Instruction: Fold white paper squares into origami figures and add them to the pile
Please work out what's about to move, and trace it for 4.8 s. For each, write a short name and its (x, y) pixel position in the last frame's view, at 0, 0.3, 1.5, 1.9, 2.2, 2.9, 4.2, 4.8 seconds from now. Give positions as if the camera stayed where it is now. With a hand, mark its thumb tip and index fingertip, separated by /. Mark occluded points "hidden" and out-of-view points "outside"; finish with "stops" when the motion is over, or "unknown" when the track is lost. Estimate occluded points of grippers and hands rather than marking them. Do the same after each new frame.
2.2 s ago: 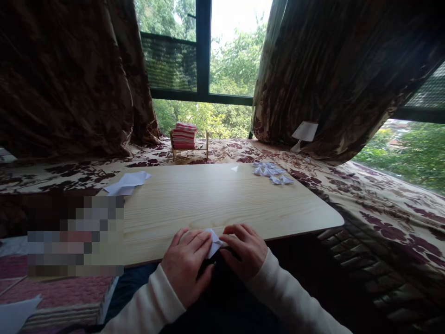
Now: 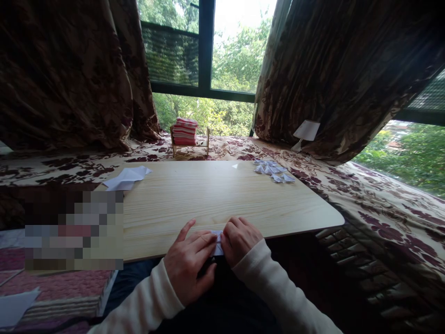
left hand: (216, 262)/(225, 246) (216, 263)/(225, 247) (216, 262)/(224, 244) (217, 263)/(224, 245) (220, 264)/(224, 244) (219, 256)/(226, 244) (215, 256)/(221, 236) (214, 251)/(219, 236)
right hand: (225, 234)/(226, 239) (224, 233)/(224, 236) (231, 243)/(220, 229) (226, 245)/(220, 232) (233, 252)/(219, 234) (228, 257)/(221, 238) (231, 246)/(216, 231) (226, 253)/(214, 235)

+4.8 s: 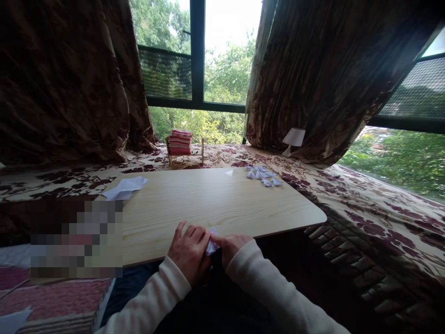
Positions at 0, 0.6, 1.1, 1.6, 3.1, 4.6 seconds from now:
left hand: (208, 251)/(213, 237) (201, 252)/(210, 236) (208, 249)/(210, 233) (209, 246)/(211, 227) (208, 256)/(217, 238) (202, 239)/(207, 227)

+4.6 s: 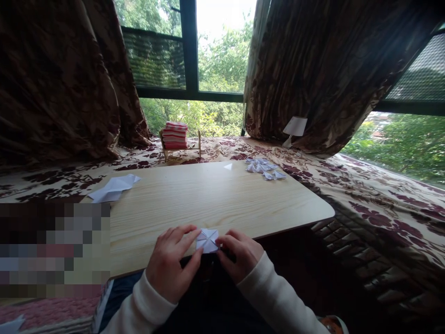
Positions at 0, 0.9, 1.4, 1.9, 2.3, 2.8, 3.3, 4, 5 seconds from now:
folded white origami paper: (207, 241) (206, 249) (193, 214) (192, 207) (189, 208) (189, 208) (189, 209) (190, 210) (195, 213)
left hand: (199, 246)/(204, 231) (197, 253)/(203, 237) (193, 217)/(195, 217) (196, 205)/(199, 209) (193, 205)/(197, 207) (193, 205)/(197, 205) (193, 205)/(197, 206) (195, 207)/(197, 212) (197, 212)/(196, 220)
right hand: (220, 251)/(216, 245) (220, 261)/(216, 242) (205, 211)/(203, 213) (201, 205)/(201, 211) (202, 210)/(201, 203) (203, 216)/(197, 204) (202, 214)/(196, 205) (201, 209)/(200, 210) (204, 209)/(203, 212)

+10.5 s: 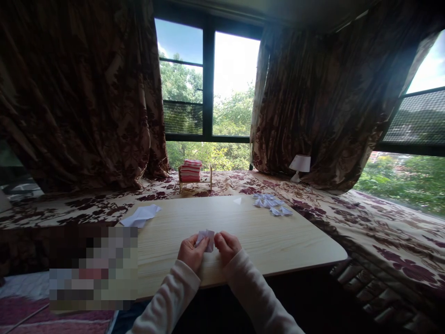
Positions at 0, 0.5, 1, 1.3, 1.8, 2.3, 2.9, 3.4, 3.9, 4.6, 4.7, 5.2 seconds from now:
left hand: (211, 237)/(212, 239) (215, 240)/(216, 240) (215, 242)/(217, 247) (211, 237)/(212, 238) (213, 239)/(214, 240) (209, 235)/(212, 236) (209, 236)/(211, 238) (209, 236)/(212, 237) (210, 236)/(212, 237) (214, 240)/(214, 246) stops
right hand: (216, 235)/(217, 247) (216, 234)/(215, 239) (217, 234)/(218, 247) (214, 237)/(213, 241) (219, 231)/(219, 244) (217, 235)/(215, 242) (218, 241)/(212, 233) (217, 241)/(211, 234) (216, 239)/(212, 236) (216, 238)/(215, 240) stops

